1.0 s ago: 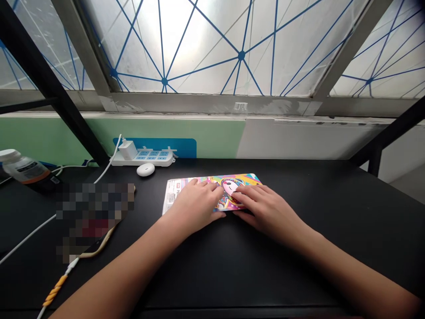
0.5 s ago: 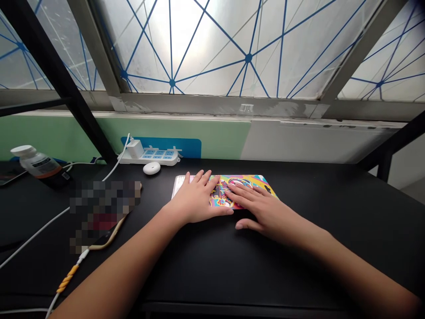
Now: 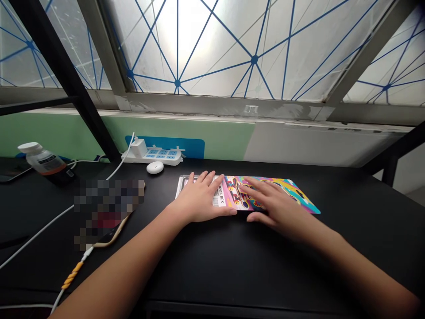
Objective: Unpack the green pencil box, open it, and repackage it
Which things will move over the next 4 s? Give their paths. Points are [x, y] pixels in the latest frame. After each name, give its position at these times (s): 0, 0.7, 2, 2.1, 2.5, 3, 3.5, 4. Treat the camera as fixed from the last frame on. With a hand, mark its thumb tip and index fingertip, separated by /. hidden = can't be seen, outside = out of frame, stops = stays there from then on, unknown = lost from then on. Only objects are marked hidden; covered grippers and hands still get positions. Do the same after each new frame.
green cartoon pencil box: [220, 192] [216, 189] [222, 188] [222, 188] [222, 186] [223, 187] [243, 219] [233, 235]
colorful printed backing card: [263, 194] [280, 197] [230, 226] [228, 227] [228, 206] stops
left hand: [236, 211]/[224, 176] [226, 197]/[218, 175] unknown
right hand: [247, 215]/[240, 188] [246, 205]/[232, 186] [187, 241]/[187, 242] [196, 229]/[201, 232] [236, 191]/[237, 181] [237, 195]/[240, 181] [286, 222]/[280, 210] [271, 265]/[267, 232]

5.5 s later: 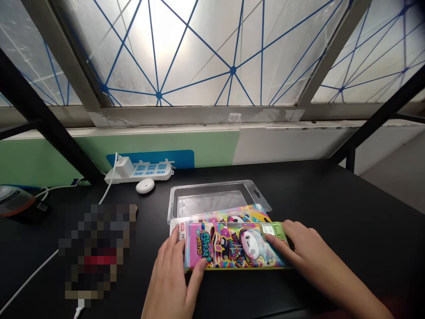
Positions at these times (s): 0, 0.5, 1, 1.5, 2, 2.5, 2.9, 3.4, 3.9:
green cartoon pencil box: [236, 245] [232, 243] [231, 245] [233, 263] [234, 248] [235, 247] [218, 199] [217, 201] [197, 195]
colorful printed backing card: [224, 218] [224, 218] [224, 218] [224, 218] [224, 218] [224, 218] [224, 218] [230, 241] [240, 245]
clear plastic blister tray: [216, 199] [216, 199] [216, 199] [216, 199] [216, 199] [216, 199] [216, 199] [218, 199] [199, 194]
left hand: [196, 258]/[190, 239] [199, 266]/[181, 227] [199, 264]/[181, 224] [193, 278]/[183, 233] [174, 262]/[181, 232] [189, 267]/[179, 231] [196, 210]/[183, 190] [223, 201]/[210, 183] [208, 191]/[196, 177]
right hand: [267, 235]/[273, 236] [235, 232]/[230, 225] [237, 226]/[236, 225] outside/[266, 260] [287, 256]/[272, 231] [282, 257]/[274, 226] [252, 203]/[245, 188] [236, 250]/[227, 234] [234, 253]/[229, 231]

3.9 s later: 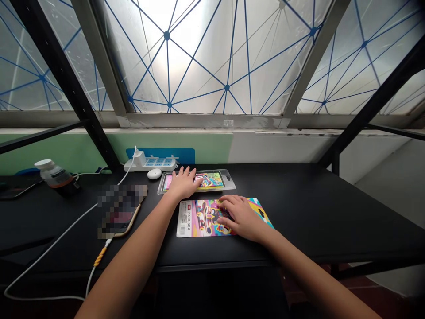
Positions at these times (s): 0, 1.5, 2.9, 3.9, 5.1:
green cartoon pencil box: [195, 182] [196, 188] [215, 186] hidden [205, 178]
colorful printed backing card: [224, 217] [254, 193] [257, 193] [219, 188] [206, 174]
clear plastic blister tray: [197, 183] [197, 190] [217, 189] hidden [206, 181]
left hand: [203, 177]/[195, 169] [206, 185]/[203, 175] [199, 163]/[203, 163] [187, 170]/[187, 165] [175, 152]/[185, 161]
right hand: [217, 219]/[217, 207] [235, 180]/[238, 183] [241, 181]/[244, 185] [205, 181]/[208, 176] [229, 186]/[231, 186]

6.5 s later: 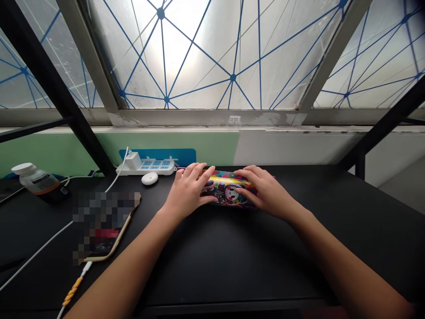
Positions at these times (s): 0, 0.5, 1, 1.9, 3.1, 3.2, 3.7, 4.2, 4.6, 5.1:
green cartoon pencil box: [220, 189] [216, 194] hidden hidden [208, 190] [208, 190] [205, 190] [207, 189] stops
colorful printed backing card: [222, 174] [216, 186] [218, 192] [236, 193] [209, 233] [206, 227] [202, 221] [207, 220] [208, 224] [208, 224]
clear plastic blister tray: [220, 190] [216, 196] hidden hidden [211, 192] stops
left hand: [214, 196]/[213, 169] [213, 202]/[209, 191] [219, 206]/[210, 180] [215, 203]/[205, 176] [203, 192]/[198, 179] [206, 192]/[200, 180] [201, 190]/[197, 177] [201, 190]/[197, 177] [200, 189]/[197, 181] [204, 190]/[200, 182]
right hand: [238, 188]/[234, 176] [234, 201]/[226, 191] [218, 223]/[210, 193] [209, 225]/[203, 192] [181, 249]/[173, 233] [180, 230]/[175, 223] [184, 238]/[174, 225] [188, 235]/[181, 230] [202, 202]/[204, 206] [222, 196]/[222, 183]

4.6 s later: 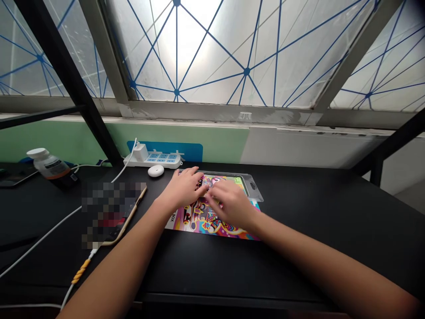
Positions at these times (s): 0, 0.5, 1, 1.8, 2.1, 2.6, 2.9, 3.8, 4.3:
green cartoon pencil box: [212, 184] [215, 185] [210, 182] [223, 226] [227, 233] [230, 226] [222, 219] [217, 218] [218, 215]
left hand: [207, 184]/[204, 176] [210, 186]/[206, 177] [198, 183]/[193, 170] [194, 244]/[187, 207] [194, 247]/[180, 200] [190, 236]/[178, 203] [184, 228]/[178, 208] [187, 236]/[179, 201] [186, 233]/[179, 201]
right hand: [208, 196]/[209, 201] [228, 193]/[228, 179] [230, 187]/[231, 178] [253, 249]/[249, 221] [263, 223]/[257, 215] [274, 214]/[263, 199] [259, 234]/[253, 210] [224, 217]/[221, 206] [223, 208]/[224, 203]

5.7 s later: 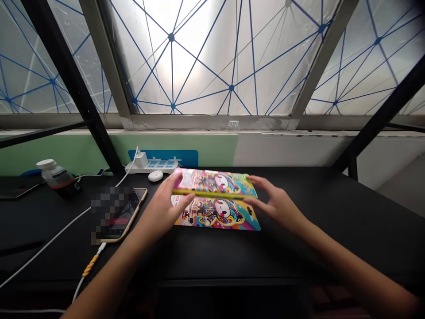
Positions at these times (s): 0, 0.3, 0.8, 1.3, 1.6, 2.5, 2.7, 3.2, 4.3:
green cartoon pencil box: [213, 183] [208, 184] [207, 184] [194, 182] [195, 183] [192, 192] [192, 193] [197, 199] [217, 202]
colorful printed backing card: [214, 213] [214, 213] [211, 213] [213, 214] [244, 216] [265, 203] [268, 203] [275, 206] [272, 211]
clear plastic blister tray: [210, 186] [210, 186] [211, 186] [197, 183] [197, 184] [194, 195] [194, 196] [198, 202] [217, 206]
left hand: [190, 193]/[182, 174] [191, 187]/[185, 175] [214, 179]/[206, 169] [199, 177]/[193, 173] [200, 177]/[195, 172] [211, 183]/[209, 179] [214, 185]/[211, 182] [219, 190]/[216, 187] [224, 177]/[226, 176]
right hand: [245, 199]/[246, 179] [233, 187]/[231, 179] [221, 214]/[215, 202] [229, 233]/[216, 210] [246, 204]/[244, 201] [251, 186]/[263, 195] [254, 185]/[263, 193] [249, 190]/[255, 193] [248, 190]/[253, 195]

